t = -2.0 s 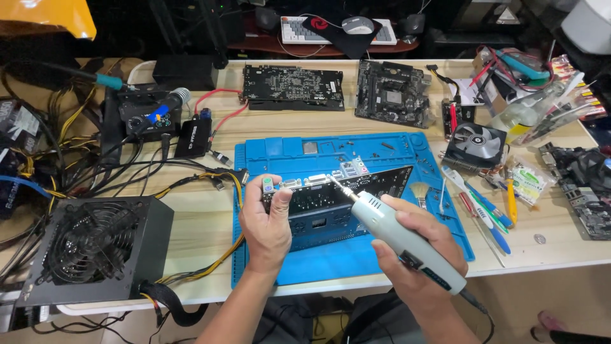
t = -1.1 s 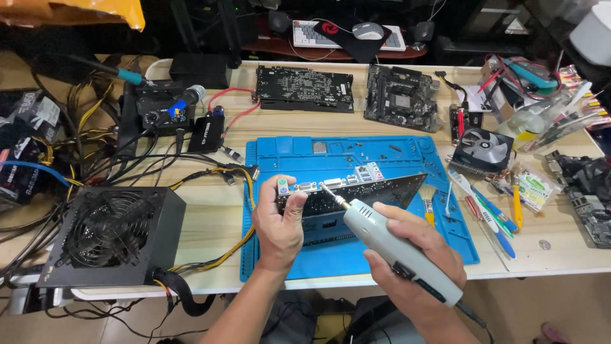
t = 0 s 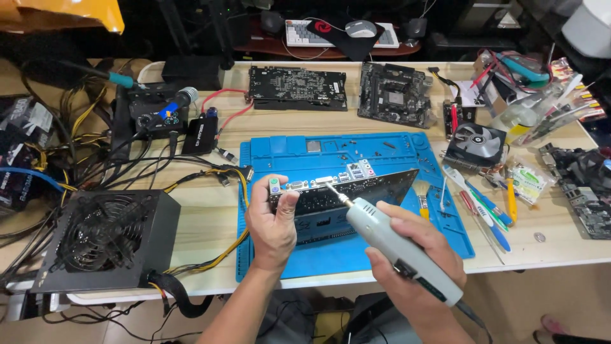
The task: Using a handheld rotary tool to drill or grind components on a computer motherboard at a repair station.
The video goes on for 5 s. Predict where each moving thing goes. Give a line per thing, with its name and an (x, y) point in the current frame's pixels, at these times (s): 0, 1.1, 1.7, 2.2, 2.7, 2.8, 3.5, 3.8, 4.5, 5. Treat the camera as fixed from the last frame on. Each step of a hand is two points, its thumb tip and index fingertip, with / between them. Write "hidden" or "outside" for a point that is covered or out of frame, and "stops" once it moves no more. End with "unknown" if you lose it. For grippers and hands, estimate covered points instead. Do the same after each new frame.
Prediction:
motherboard with yellow slots: (333, 205) (331, 210) (330, 210) (333, 211) (337, 204) (323, 201) (314, 207) stops
grey handheld rotary tool: (402, 249) (385, 256) (386, 260) (401, 272) (489, 303) (481, 308) (412, 295) (406, 297) (404, 298) (407, 293)
left hand: (290, 195)/(285, 182) (292, 199)/(285, 185) (292, 199)/(285, 184) (297, 215)/(287, 189) (314, 241)/(312, 236) (319, 247)/(321, 243) (321, 262)/(319, 262) stops
right hand: (365, 252)/(391, 222) (351, 258)/(376, 228) (349, 262)/(376, 231) (364, 277)/(393, 246) (467, 305)/(506, 286) (456, 308)/(488, 286) (390, 299)/(404, 274) (385, 303)/(398, 279) stops

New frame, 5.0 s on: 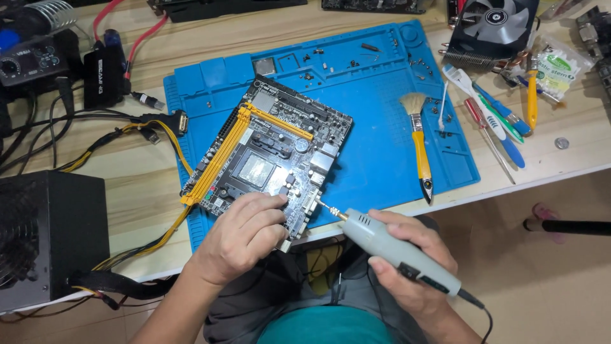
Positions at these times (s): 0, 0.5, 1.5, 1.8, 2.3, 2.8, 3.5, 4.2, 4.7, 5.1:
motherboard with yellow slots: (271, 156) (272, 155) (270, 156) (276, 161) (280, 162) (305, 163) (293, 123) (293, 118) stops
grey handheld rotary tool: (398, 252) (403, 247) (443, 277) (444, 286) (434, 294) (433, 302) (380, 253) (374, 246) stops
left hand: (287, 227)/(281, 232) (286, 225)/(281, 231) (287, 226)/(284, 228) (296, 281)/(280, 236) (241, 146)/(222, 128) (269, 135)/(250, 117) (260, 100)/(238, 82) (262, 102)/(244, 89) (262, 101)/(242, 88) (262, 101)/(240, 83)
right hand: (371, 263)/(389, 230) (377, 255)/(394, 225) (421, 286)/(449, 253) (422, 293)/(449, 259) (409, 300)/(433, 265) (413, 311)/(432, 267) (358, 261)/(368, 227) (351, 256)/(363, 225) stops

